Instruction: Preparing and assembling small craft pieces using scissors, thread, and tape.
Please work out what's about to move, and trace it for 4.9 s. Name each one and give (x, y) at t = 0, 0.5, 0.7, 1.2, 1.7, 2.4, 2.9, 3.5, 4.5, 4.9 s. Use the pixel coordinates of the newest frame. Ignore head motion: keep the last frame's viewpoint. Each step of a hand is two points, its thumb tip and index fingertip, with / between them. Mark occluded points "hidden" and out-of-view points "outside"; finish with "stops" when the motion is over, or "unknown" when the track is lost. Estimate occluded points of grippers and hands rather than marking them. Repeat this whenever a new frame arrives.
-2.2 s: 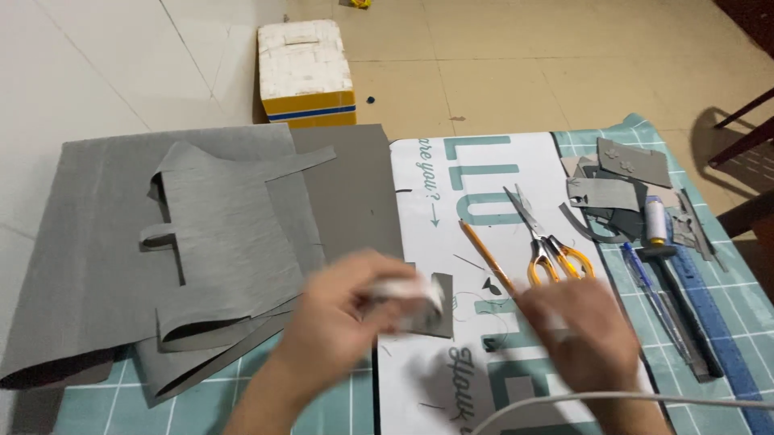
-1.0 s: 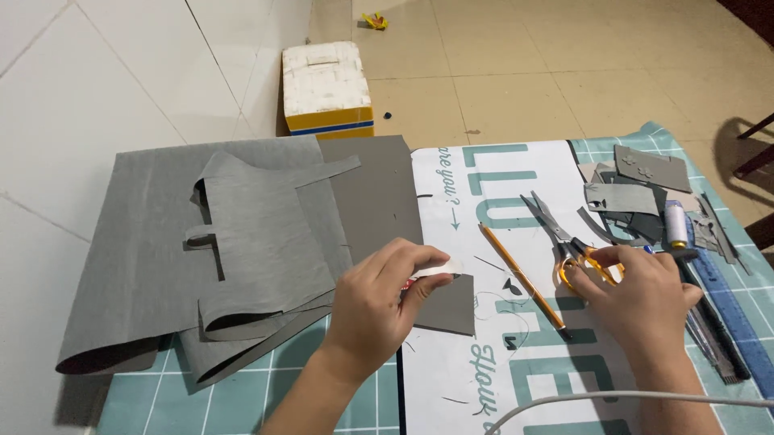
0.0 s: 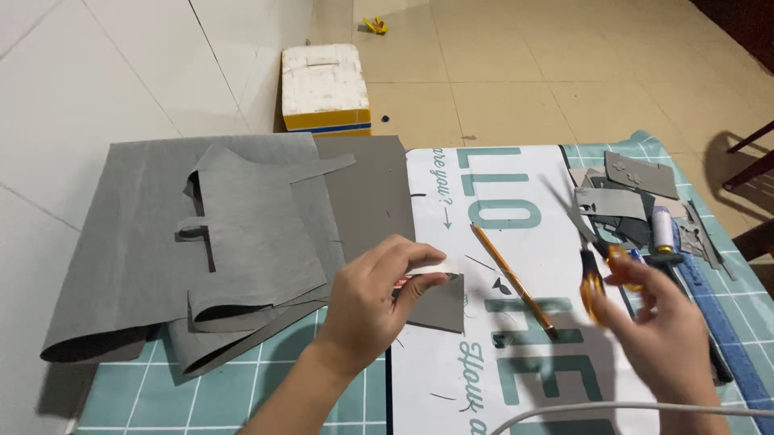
roll of double-sided tape: (417, 273) (407, 259) (407, 257) (410, 261) (409, 263) (406, 262) (321, 240) (324, 256) stops
orange-handled scissors: (590, 242) (468, 284) (464, 290) (461, 298) (459, 301) (459, 297) (466, 288) (475, 313) (591, 293) (599, 293)
small snippet of white tape: hidden hidden hidden hidden hidden hidden (447, 247) hidden (438, 284) (434, 282)
left hand: (445, 275)/(439, 258) (432, 258)/(422, 242) (431, 254)/(420, 236) (434, 254)/(425, 237) (433, 257)/(424, 240) (430, 256)/(423, 240) (355, 224)/(351, 211) (434, 301)/(436, 284) (432, 279)/(434, 284) (427, 286)/(429, 293)
right hand: (590, 293)/(619, 267) (442, 325)/(473, 331) (446, 336)/(473, 340) (443, 350)/(470, 350) (438, 342)/(469, 354) (439, 326)/(473, 354) (459, 312)/(497, 313) (506, 350)/(520, 314) (586, 328)/(625, 332) (442, 297)/(440, 289)

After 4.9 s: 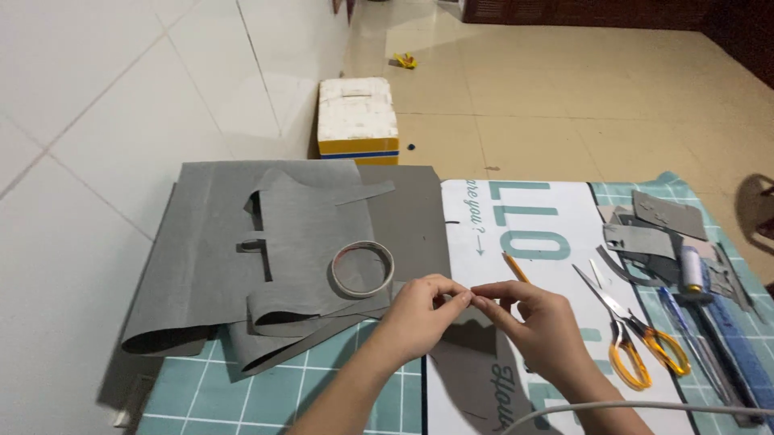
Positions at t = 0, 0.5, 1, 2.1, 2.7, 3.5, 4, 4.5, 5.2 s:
small black bunny-shaped cutout: hidden hidden (439, 298) (491, 288) (494, 287) (492, 285) stops
small snippet of white tape: (470, 294) (472, 295) (495, 271) (495, 289) hidden hidden (493, 282) (496, 282) hidden
left hand: (465, 297)/(466, 304) (460, 292)/(471, 296) (444, 313)/(445, 298) (489, 285)/(491, 287) (493, 295)/(492, 284) (496, 291)/(488, 286) (484, 292)/(490, 288) stops
right hand: (478, 308)/(476, 301) (483, 301)/(488, 295) (503, 287)/(497, 276) (495, 299)/(494, 297) (494, 298)/(498, 294) (494, 297)/(496, 295) (504, 291)/(497, 287) (506, 291)/(511, 278) (499, 297)/(500, 286)

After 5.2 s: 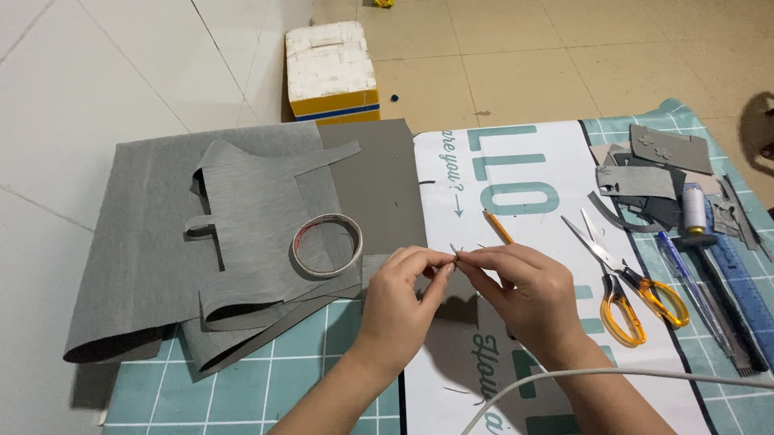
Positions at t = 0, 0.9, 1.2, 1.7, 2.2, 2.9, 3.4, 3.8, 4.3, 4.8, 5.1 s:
small black bunny-shaped cutout: (456, 255) (460, 259) (462, 263) (451, 253) (457, 253) (454, 245) (467, 247) (460, 269) (403, 223) (434, 240) (444, 249)
left hand: (446, 272)/(453, 264) (450, 275)/(459, 267) (451, 273)/(457, 267) (436, 265)/(445, 259) (444, 265)/(451, 259) (445, 262)/(447, 261) (452, 272)/(461, 258) (449, 269)/(451, 268) (392, 228)/(400, 225) (425, 244)/(426, 241) (436, 249)/(437, 248)
right hand: (467, 271)/(467, 260) (468, 274)/(469, 258) (475, 266)/(479, 259) (647, 220)/(652, 221) (686, 201)/(719, 234) (462, 264)/(460, 260) (470, 262)/(469, 263) (472, 279)/(465, 271) (409, 318)/(412, 311) (693, 196)/(709, 213) (732, 217)/(755, 207)

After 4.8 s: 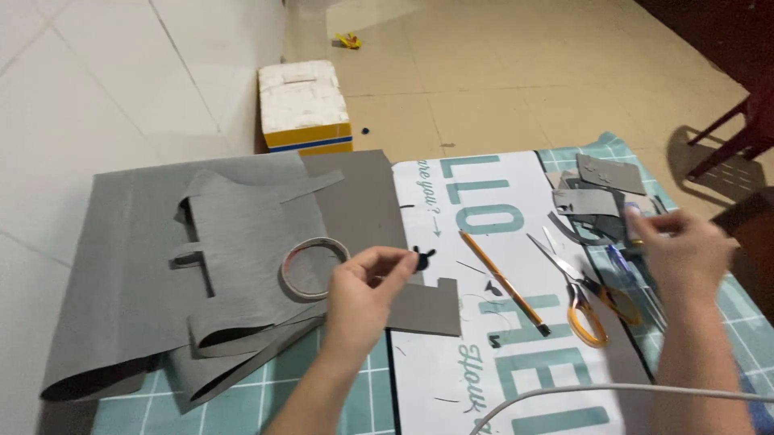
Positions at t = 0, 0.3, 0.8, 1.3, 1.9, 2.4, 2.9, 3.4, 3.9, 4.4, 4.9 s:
small black bunny-shaped cutout: (422, 259) (432, 267) (429, 262) (430, 263) (441, 255) (433, 263) (430, 269) (432, 271) (430, 271) (434, 266) (427, 262)
small gray notched leather panel: (422, 308) (422, 308) (422, 308) (422, 308) (432, 303) (436, 264) (447, 257) (448, 257) stops
left hand: (414, 263)/(414, 260) (425, 267)/(425, 266) (426, 267)/(424, 266) (424, 265)/(420, 266) (401, 307)/(381, 281) (402, 254)/(401, 259) (408, 259)/(429, 276) (409, 258)/(432, 276) (409, 258)/(430, 278) (415, 260)/(433, 272) (422, 270)/(427, 260)
right hand: (643, 214)/(658, 229) (676, 232)/(694, 223) (438, 267)/(435, 258) (436, 271)/(436, 271) (449, 261)/(450, 262) (445, 268)/(443, 268) (442, 276)/(439, 277) (441, 277)/(442, 281) (437, 279)/(439, 281) (440, 275)/(445, 277) (434, 272)/(454, 282)

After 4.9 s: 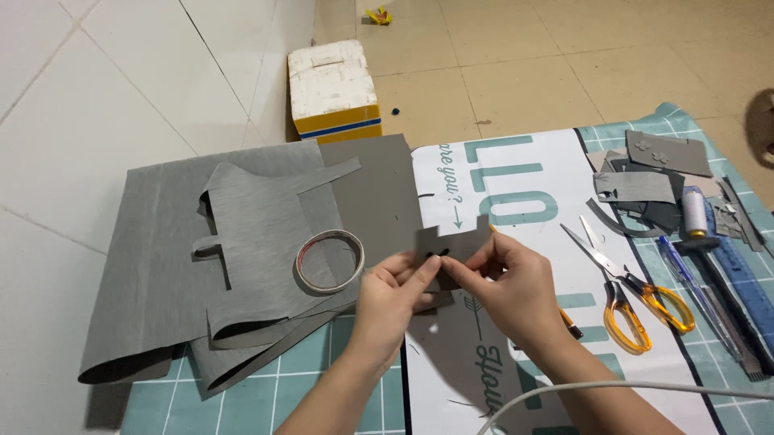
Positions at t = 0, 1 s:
small black bunny-shaped cutout: (440, 257) (416, 273)
small gray notched leather panel: (455, 253) (441, 275)
left hand: (434, 266)/(440, 256) (425, 284)/(414, 279)

